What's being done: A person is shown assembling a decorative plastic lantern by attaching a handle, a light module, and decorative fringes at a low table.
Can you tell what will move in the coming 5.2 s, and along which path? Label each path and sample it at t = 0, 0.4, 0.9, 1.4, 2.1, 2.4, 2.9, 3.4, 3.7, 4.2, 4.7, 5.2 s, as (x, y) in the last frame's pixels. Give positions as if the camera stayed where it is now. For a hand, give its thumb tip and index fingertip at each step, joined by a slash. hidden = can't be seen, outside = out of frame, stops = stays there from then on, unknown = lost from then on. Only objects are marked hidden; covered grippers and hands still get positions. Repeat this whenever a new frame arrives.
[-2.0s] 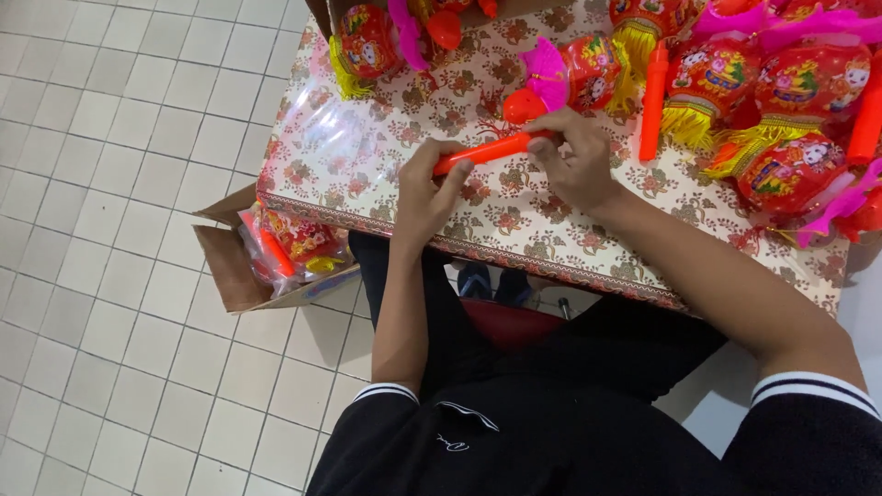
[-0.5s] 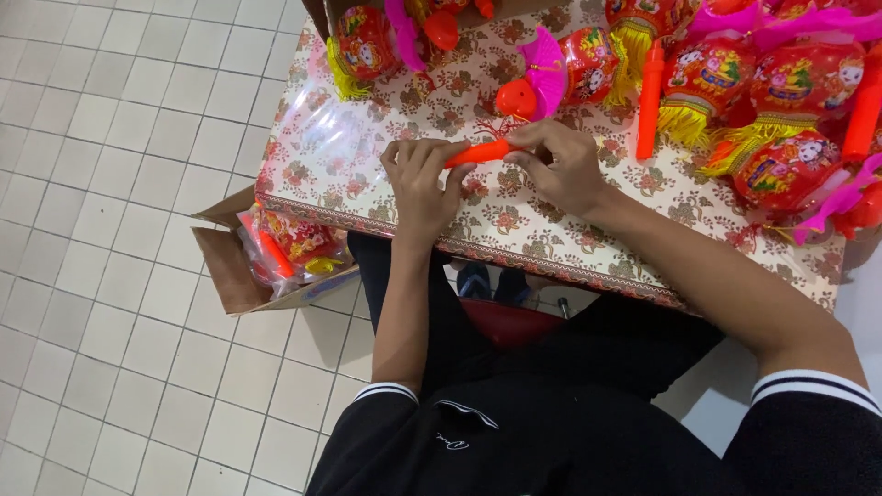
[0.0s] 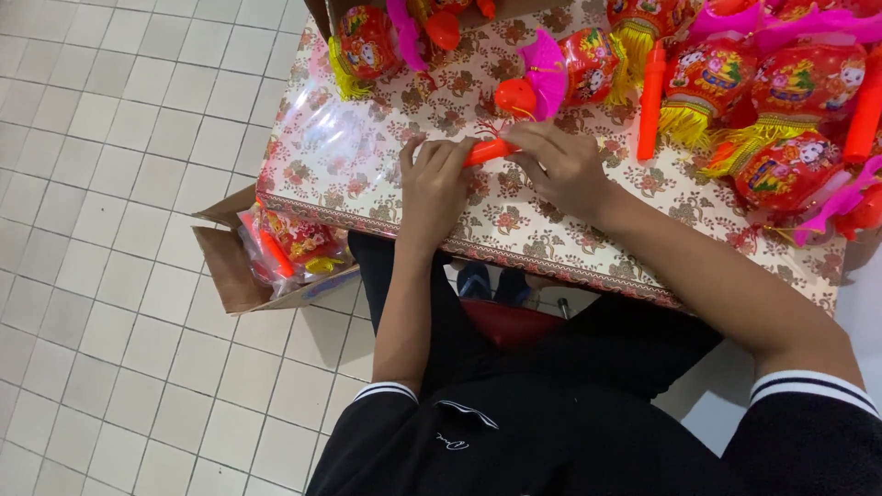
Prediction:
red lantern with pink roof and yellow fringe: (583, 68) (583, 68) (583, 68) (562, 70) (533, 102) (529, 118) (528, 115) (517, 112) (519, 120) (502, 142) (480, 162) (473, 169)
orange plastic lantern handle: (482, 153) (483, 154) (480, 146) (457, 149) (433, 146) (434, 149) (421, 149) (412, 154) (423, 173) (419, 119) stops
left hand: (477, 162)/(474, 140) (480, 164)/(474, 140) (475, 161)/(465, 141) (469, 159)/(446, 145) (440, 157)/(439, 150) (439, 161)/(439, 139) (425, 159)/(428, 140) (432, 145)/(395, 105) (445, 146)/(386, 130) (495, 192)/(465, 133) (493, 201)/(476, 170) (479, 198)/(460, 154)
right hand: (507, 150)/(500, 134) (507, 152)/(500, 138) (520, 147)/(508, 140) (560, 109)/(565, 59) (535, 129)/(551, 80) (553, 131)/(543, 83) (536, 138)/(545, 82) (512, 149)/(546, 81) (527, 148)/(540, 93) (508, 178)/(527, 120) (523, 160)/(527, 120) (528, 150)/(522, 156)

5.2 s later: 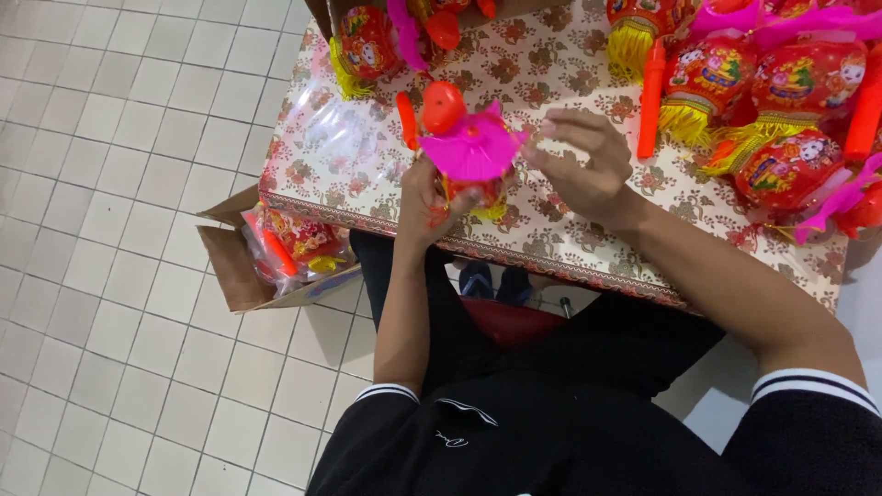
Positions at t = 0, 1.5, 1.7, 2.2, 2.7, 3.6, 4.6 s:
red lantern with pink roof and yellow fringe: (473, 164) (443, 150) (430, 146) (445, 147) (461, 152) (468, 158) (474, 138)
left hand: (479, 194)/(460, 150) (432, 164)/(432, 143) (405, 170)/(411, 141) (446, 166)/(440, 138) (469, 185)/(457, 157) (479, 211)/(468, 145) (494, 177)/(445, 115)
right hand: (528, 145)/(522, 151) (525, 134)/(522, 140) (514, 146)/(514, 147) (514, 164)/(515, 146) (494, 188)/(504, 186) (503, 191)/(507, 190) (506, 183)/(513, 161)

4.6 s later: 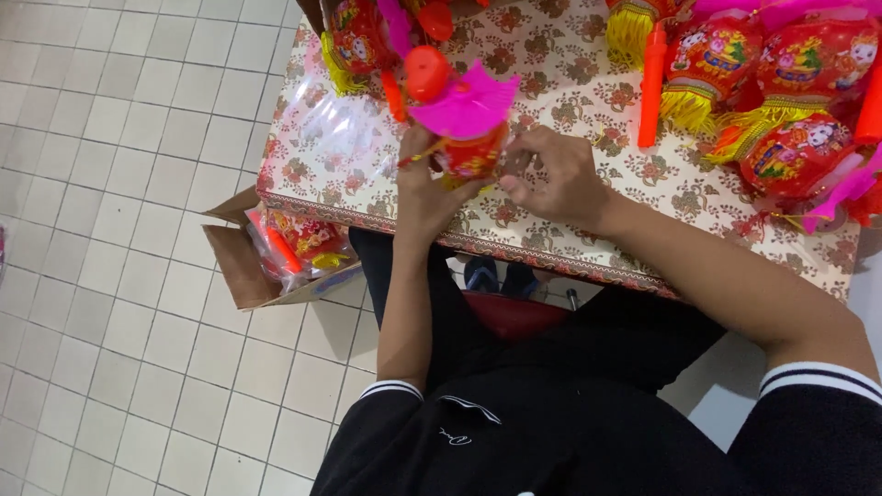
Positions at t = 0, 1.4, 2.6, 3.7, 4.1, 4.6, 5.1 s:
red lantern with pink roof and yellow fringe: (470, 135) (466, 138) (464, 137) (480, 141) (487, 123) (501, 120) (498, 126)
left hand: (492, 174)/(439, 112) (467, 196)/(432, 118) (462, 167)/(433, 127) (483, 191)/(419, 140) (459, 152)/(455, 144) (458, 159)/(454, 154) (461, 163)/(459, 158)
right hand: (504, 181)/(511, 157) (491, 169)/(500, 170) (532, 145)/(528, 122) (481, 188)/(503, 115) (481, 159)/(511, 102) (515, 148)/(523, 95) (514, 151)/(523, 94)

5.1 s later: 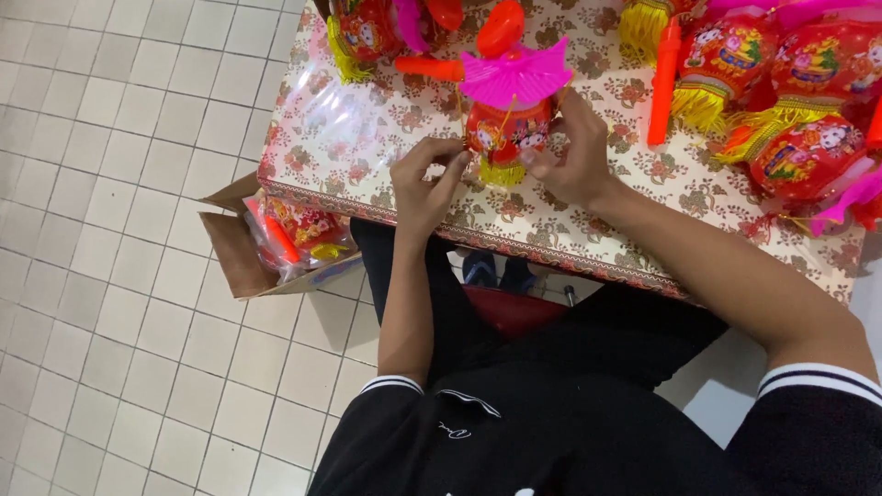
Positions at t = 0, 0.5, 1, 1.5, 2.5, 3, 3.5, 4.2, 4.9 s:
red lantern with pink roof and yellow fringe: (507, 117) (527, 129) (479, 125) (512, 43) (521, 82) (486, 68) (524, 97) (495, 89) (485, 76)
orange plastic lantern handle: (430, 68) (430, 68) (430, 68) (433, 58) (439, 40) hidden hidden hidden hidden
left hand: (469, 154)/(467, 149) (474, 154)/(478, 141) (466, 169)/(458, 111) (505, 84)/(474, 20) (528, 129)/(476, 46) (491, 109)/(439, 53) (543, 147)/(475, 61) (512, 138)/(426, 54) (488, 122)/(446, 67)
right hand: (523, 143)/(534, 85) (559, 152)/(542, 96) (485, 179)/(527, 108) (548, 119)/(550, 109) (529, 149)/(496, 117) (516, 155)/(509, 171) (513, 147)/(488, 134) (499, 177)/(518, 174) (495, 181)/(504, 182)

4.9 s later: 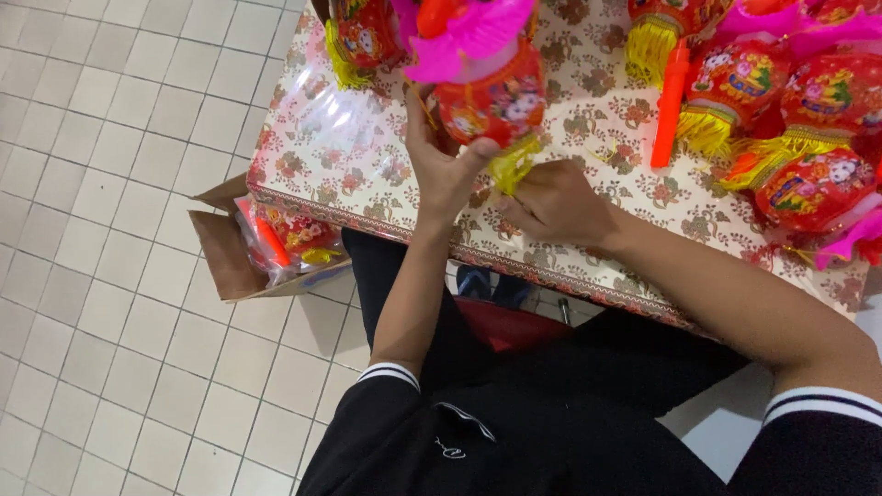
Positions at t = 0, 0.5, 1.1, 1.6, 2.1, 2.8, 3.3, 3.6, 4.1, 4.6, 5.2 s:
red lantern with pink roof and yellow fringe: (491, 92) (526, 113) (489, 109) (490, 104) (510, 110) (493, 112) (485, 128) (456, 133) (451, 160) (499, 137) (545, 138)
orange plastic lantern handle: hidden hidden hidden hidden hidden hidden hidden hidden (540, 163) (569, 146) (596, 157)
left hand: (492, 142)/(450, 81) (502, 156)/(491, 83) (443, 141)/(456, 79) (454, 150)/(464, 81) (489, 150)/(473, 72) (452, 135)/(458, 71) (438, 139)/(454, 80) (400, 141)/(419, 107) (405, 136)/(432, 105) (458, 133)/(494, 95) (496, 127)/(512, 81)
right hand: (496, 199)/(505, 199) (519, 165)/(514, 163) (505, 192)/(520, 189) (504, 198)/(508, 203) (578, 159)/(590, 123) (588, 138)/(573, 129) (551, 163)/(531, 174) (525, 177)/(525, 181) (540, 151)/(553, 107) (595, 147)/(557, 126) (559, 185)/(585, 108)

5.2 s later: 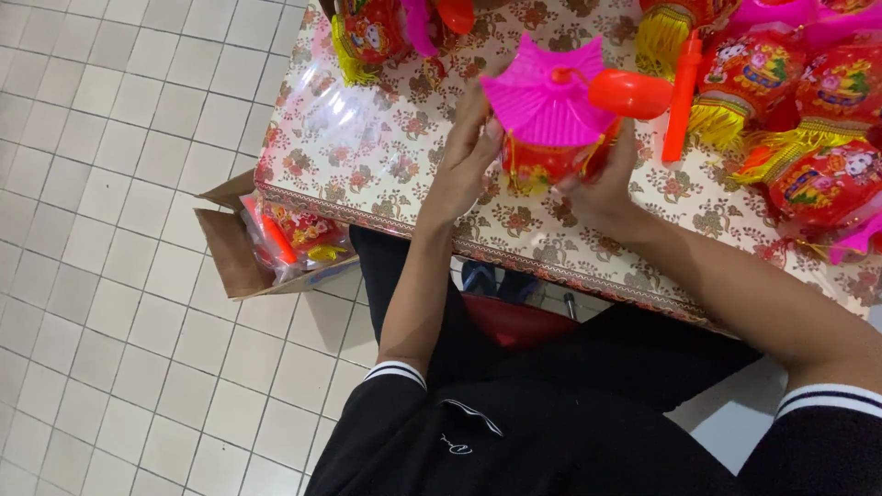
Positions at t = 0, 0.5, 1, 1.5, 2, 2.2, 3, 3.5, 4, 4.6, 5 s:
red lantern with pink roof and yellow fringe: (549, 132) (550, 94) (560, 86) (521, 59) (578, 102) (588, 104) (572, 127) (564, 146) (553, 118) (536, 141) (542, 128)
orange plastic lantern handle: (601, 152) (581, 147) (562, 157) (546, 157) (547, 173) (547, 173) (547, 173) hidden hidden hidden hidden
left hand: (499, 122)/(515, 75) (474, 137)/(494, 68) (492, 114)/(489, 88) (458, 97)/(445, 77) (512, 125)/(501, 101) (515, 126)/(509, 97) (512, 168)/(508, 82) (523, 170)/(515, 74) (527, 161)/(495, 74) (497, 170)/(486, 78) (516, 169)/(494, 85)
right hand: (563, 180)/(590, 101) (525, 145)/(590, 83) (527, 140)/(575, 111) (508, 173)/(580, 91) (604, 138)/(615, 46) (607, 144)/(627, 64) (578, 177)/(615, 87) (547, 187)/(586, 111) (555, 199)/(613, 89) (531, 195)/(577, 133) (538, 181)/(578, 95)

